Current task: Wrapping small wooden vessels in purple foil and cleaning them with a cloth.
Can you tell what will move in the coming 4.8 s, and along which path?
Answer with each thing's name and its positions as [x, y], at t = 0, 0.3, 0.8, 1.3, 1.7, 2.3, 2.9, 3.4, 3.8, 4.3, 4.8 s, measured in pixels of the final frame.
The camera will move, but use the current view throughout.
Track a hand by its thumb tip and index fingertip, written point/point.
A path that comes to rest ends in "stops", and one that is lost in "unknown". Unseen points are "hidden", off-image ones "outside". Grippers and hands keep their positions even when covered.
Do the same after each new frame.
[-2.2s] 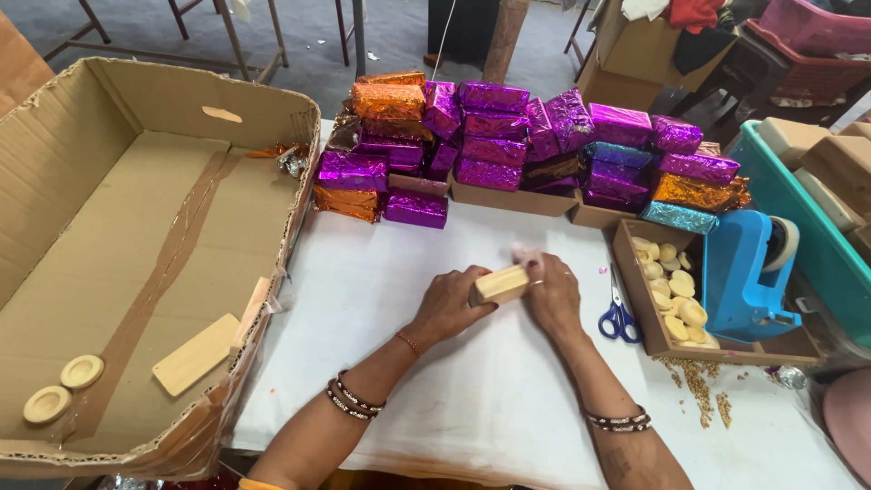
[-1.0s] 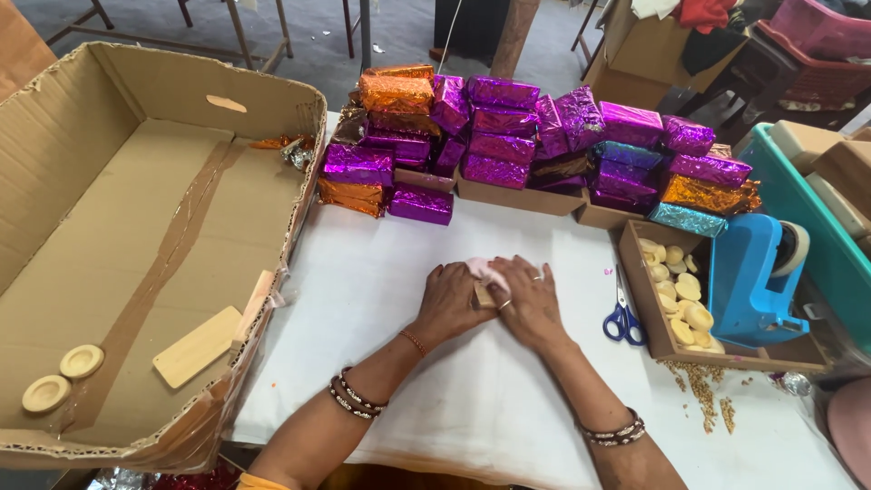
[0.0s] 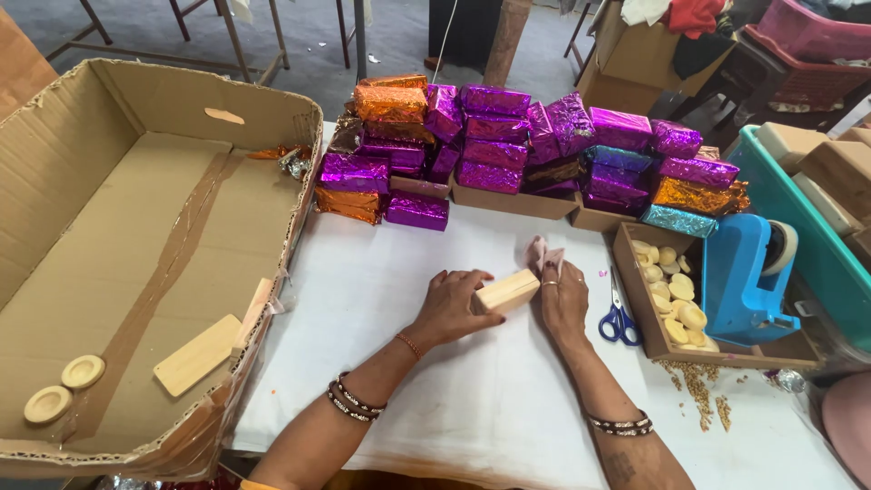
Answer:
small wooden box with swivel lid: [506, 293] [477, 306] [502, 296] [498, 290] [478, 302] [492, 297] [502, 292] [505, 295] [482, 305] [499, 297] [503, 291]
pale pink cloth: [546, 256] [470, 285] [536, 263] [519, 261] [471, 282] [506, 276] [531, 265] [532, 259] [478, 281] [514, 278] [540, 254]
left hand: [503, 318]/[488, 281] [498, 318]/[489, 295] [494, 296]/[483, 281] [499, 310]/[481, 272] [495, 311]/[486, 284] [497, 293]/[479, 296] [499, 312]/[488, 289] [500, 299]/[488, 278] [482, 296]/[478, 291] [497, 319]/[486, 283] [501, 311]/[484, 277]
right hand: [547, 264]/[539, 266] [488, 296]/[486, 274] [543, 269]/[536, 262] [523, 273]/[525, 264] [487, 290]/[493, 269] [518, 283]/[510, 267] [541, 268]/[536, 269] [537, 268]/[535, 266] [485, 296]/[485, 272] [529, 275]/[530, 265] [541, 266]/[532, 274]

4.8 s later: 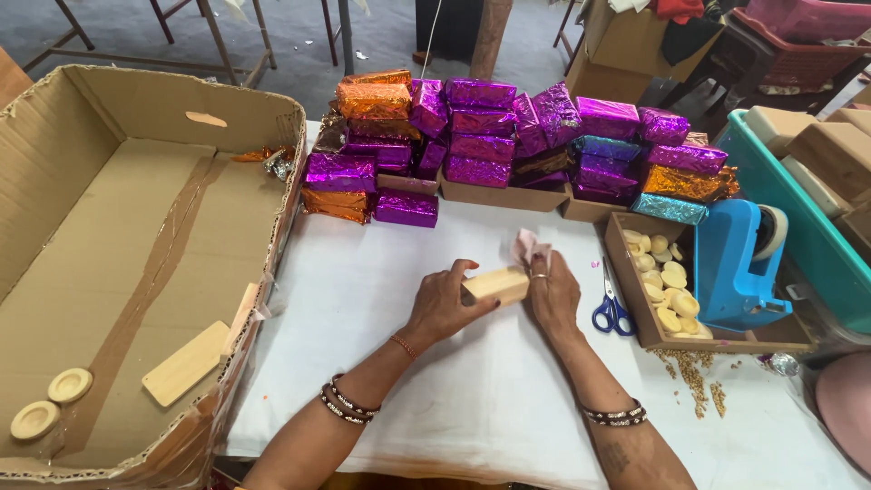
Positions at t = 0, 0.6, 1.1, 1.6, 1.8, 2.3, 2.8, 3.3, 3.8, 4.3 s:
small wooden box with swivel lid: [495, 286] [493, 284] [480, 289] [478, 295] [488, 284] [472, 299] [491, 293] [493, 287] [476, 296] [467, 298]
pale pink cloth: [531, 248] [523, 252] [490, 267] [476, 274] [507, 256] [460, 280] [526, 253] [518, 252] [472, 276] [471, 282]
left hand: [493, 306]/[475, 273] [491, 305]/[475, 281] [489, 307]/[476, 282] [476, 289]/[475, 283] [490, 301]/[476, 270] [487, 309]/[475, 265] [490, 301]/[476, 286] [492, 309]/[477, 285] [487, 309]/[476, 290] [484, 313]/[475, 292]
right hand: [532, 259]/[524, 267] [526, 260]/[525, 259] [495, 276]/[494, 259] [478, 292]/[481, 265] [514, 266]/[512, 261] [477, 297]/[480, 268] [529, 266]/[528, 261] [525, 261]/[521, 267] [488, 289]/[485, 265] [499, 283]/[496, 265]

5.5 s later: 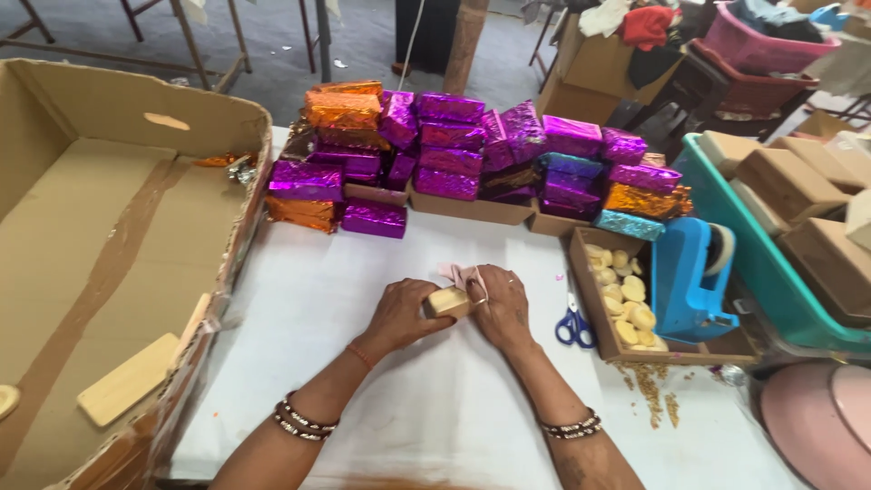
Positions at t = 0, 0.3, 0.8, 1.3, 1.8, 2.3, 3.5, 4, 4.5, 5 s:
pale pink cloth: [464, 278] [468, 274] [452, 286] [487, 268] [436, 289] [441, 286] [462, 280] [436, 296] [493, 278] [486, 269]
left hand: [452, 322]/[437, 299] [450, 324]/[438, 298] [448, 323]/[438, 298] [451, 325]/[439, 299] [450, 322]/[440, 301] [444, 293]/[440, 280] [457, 340]/[446, 293] [456, 323]/[452, 299] [452, 315]/[441, 281] [461, 318]/[438, 261]
right hand: [471, 285]/[472, 271] [476, 278]/[475, 272] [460, 289]/[467, 270] [492, 275]/[489, 273] [443, 302]/[443, 279] [458, 291]/[463, 271] [469, 287]/[471, 284] [447, 299]/[452, 277] [494, 276]/[499, 264] [489, 279]/[493, 266]

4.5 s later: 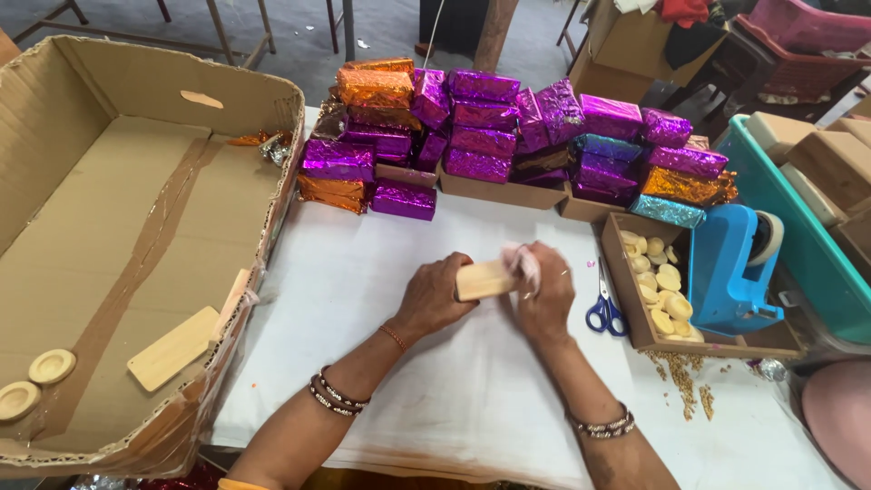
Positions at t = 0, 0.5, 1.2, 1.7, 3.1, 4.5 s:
small wooden box with swivel lid: [486, 279] [482, 282] [480, 288] [468, 291] [468, 280] [469, 291]
pale pink cloth: [521, 265] [512, 257] [505, 265] [474, 272] [497, 284] [480, 292]
left hand: [477, 302]/[467, 267] [487, 305]/[465, 247] [481, 313]/[472, 242] [488, 308]/[471, 242] [474, 266]/[479, 252] [476, 272]/[476, 261]
right hand: [523, 263]/[528, 252] [516, 267]/[519, 254] [497, 274]/[500, 256] [480, 291]/[481, 262] [475, 301]/[499, 255] [489, 294]/[484, 272]

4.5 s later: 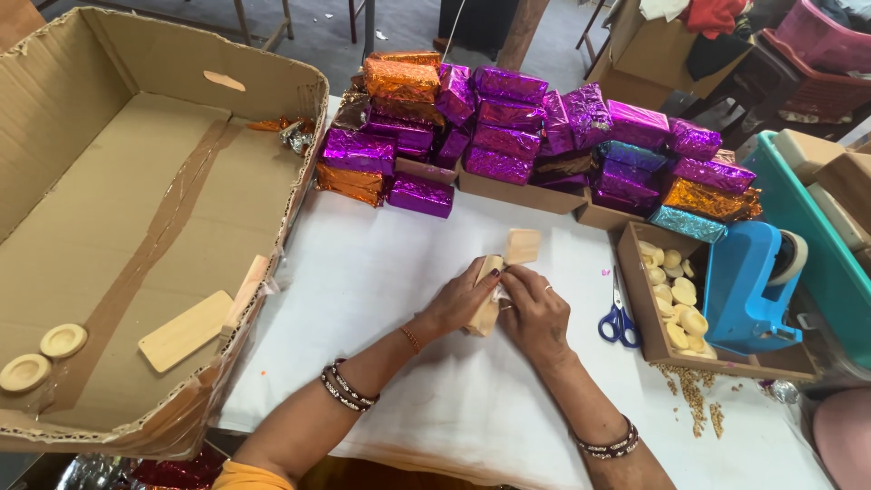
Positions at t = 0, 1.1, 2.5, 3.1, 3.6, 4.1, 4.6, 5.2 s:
small wooden box with swivel lid: [487, 293] [496, 284] [478, 271] [492, 288] [477, 268] [498, 277] [487, 286] [492, 285]
pale pink cloth: [501, 294] [509, 317] [517, 313] [510, 317] [493, 307] [505, 338] [506, 289] [525, 313]
left hand: [496, 274]/[495, 263] [506, 283]/[500, 242] [478, 252]/[481, 233] [504, 284]/[496, 255] [478, 250]/[484, 241] [502, 277]/[502, 244] [494, 267]/[498, 255] [500, 276]/[502, 249]
right hand: [510, 296]/[505, 274] [512, 294]/[508, 277] [519, 302]/[494, 292] [511, 294]/[504, 281] [503, 302]/[491, 290] [495, 316]/[477, 316] [507, 294]/[507, 280] [518, 288]/[499, 286]

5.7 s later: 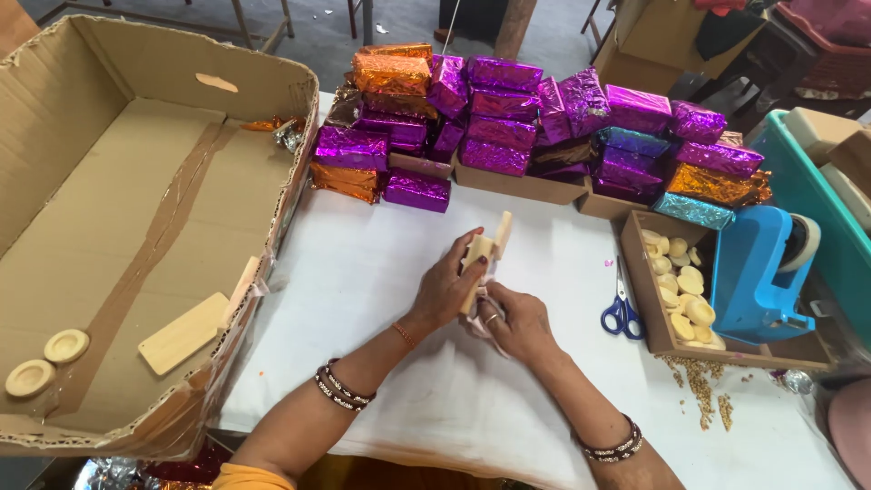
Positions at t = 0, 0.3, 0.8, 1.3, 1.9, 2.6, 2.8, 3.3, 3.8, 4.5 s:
pale pink cloth: [479, 317] [503, 333] [498, 285] [517, 313] [484, 319] [498, 281] [506, 273] [514, 314] [484, 305] [513, 311]
left hand: [483, 261]/[479, 229] [488, 268]/[491, 235] [490, 264]/[494, 247] [498, 281]/[497, 246] [485, 259]/[483, 230] [484, 257]/[488, 239] [490, 262]/[494, 245] [499, 282]/[498, 247] [485, 258]/[484, 231] [482, 253]/[487, 232]
right hand: [486, 304]/[482, 292] [488, 308]/[475, 313] [503, 285]/[502, 270] [507, 287]/[492, 283] [487, 305]/[483, 289] [503, 288]/[496, 278] [504, 279]/[504, 264] [507, 286]/[493, 286] [487, 306]/[483, 291] [504, 298]/[486, 292]

